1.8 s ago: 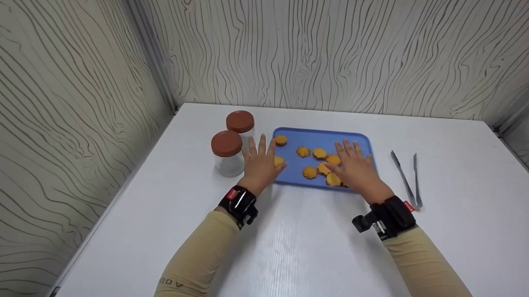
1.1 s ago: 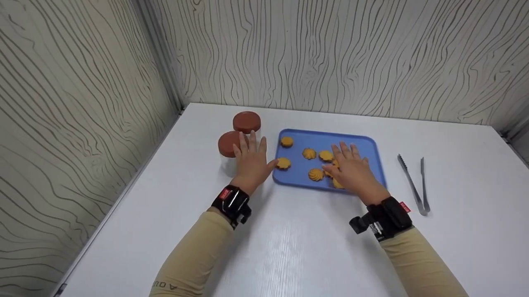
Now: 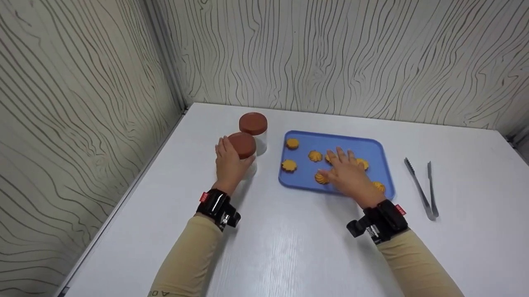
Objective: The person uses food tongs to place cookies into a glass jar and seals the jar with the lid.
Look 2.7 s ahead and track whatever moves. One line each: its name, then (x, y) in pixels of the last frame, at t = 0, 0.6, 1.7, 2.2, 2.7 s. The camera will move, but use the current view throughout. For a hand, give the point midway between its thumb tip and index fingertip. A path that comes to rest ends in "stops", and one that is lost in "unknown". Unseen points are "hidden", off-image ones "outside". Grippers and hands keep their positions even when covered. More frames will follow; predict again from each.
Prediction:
clear glass jar: (244, 161) (254, 164) (261, 165) stops
red-brown jar lid: (241, 144) (252, 146) (259, 148) stops
left hand: (247, 153) (256, 155) (264, 159) stops

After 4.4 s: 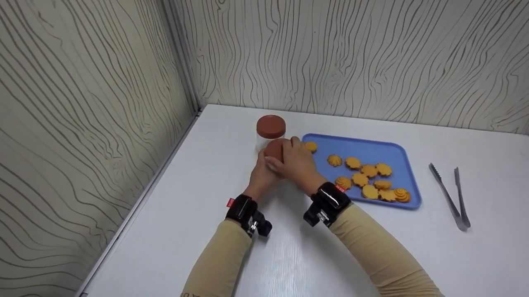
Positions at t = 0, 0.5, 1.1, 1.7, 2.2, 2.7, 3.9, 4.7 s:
right hand: (281, 157) (276, 157) (274, 160) (272, 168) (271, 162) (277, 162) (270, 165) (282, 158)

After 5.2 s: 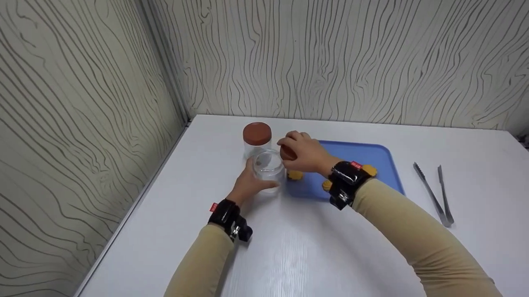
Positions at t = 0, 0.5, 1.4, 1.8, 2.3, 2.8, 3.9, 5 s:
red-brown jar lid: (292, 152) (305, 152) (332, 153) (342, 154) (355, 155) (371, 156) (403, 159) (433, 166)
right hand: (287, 160) (300, 161) (326, 162) (336, 163) (351, 164) (366, 164) (398, 167) (427, 174)

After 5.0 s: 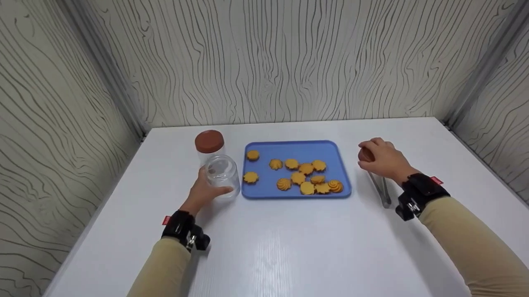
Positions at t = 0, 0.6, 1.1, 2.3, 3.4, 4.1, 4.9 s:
red-brown jar lid: (369, 154) (382, 157) (389, 161) (405, 173) (409, 180) (415, 184) (415, 184)
right hand: (366, 162) (377, 164) (384, 168) (403, 179) (403, 183) (388, 181) (383, 186)

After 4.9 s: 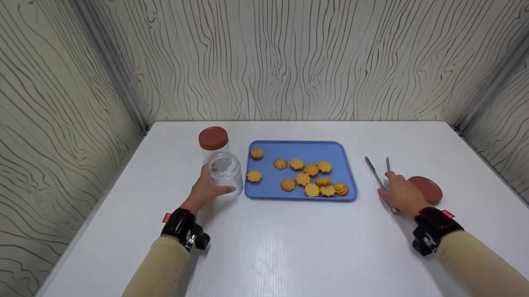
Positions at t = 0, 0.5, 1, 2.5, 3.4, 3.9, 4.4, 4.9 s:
metal food tongs: (384, 183) (387, 172) (377, 163) (348, 175) (345, 175) (341, 170) (336, 167) (328, 165)
yellow flower-shaped cookie: (324, 167) (324, 167) (324, 167) (324, 167) (321, 166) (316, 159) (312, 157) (303, 153)
right hand: (389, 191) (398, 184) (387, 180) (361, 189) (360, 191) (357, 186) (353, 184) (345, 181)

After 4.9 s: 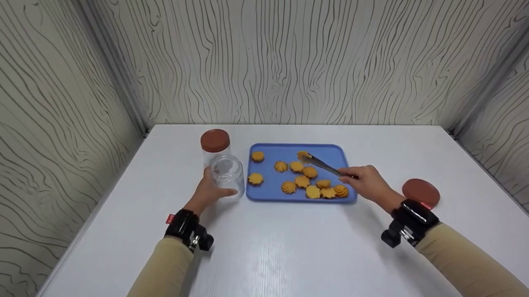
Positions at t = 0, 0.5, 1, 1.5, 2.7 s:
metal food tongs: (328, 167) (317, 166) (309, 163) (299, 160) (276, 160)
yellow flower-shaped cookie: (303, 156) (294, 154) (285, 152) (275, 150) (251, 150)
right hand: (345, 183) (337, 181) (328, 179) (318, 174) (295, 174)

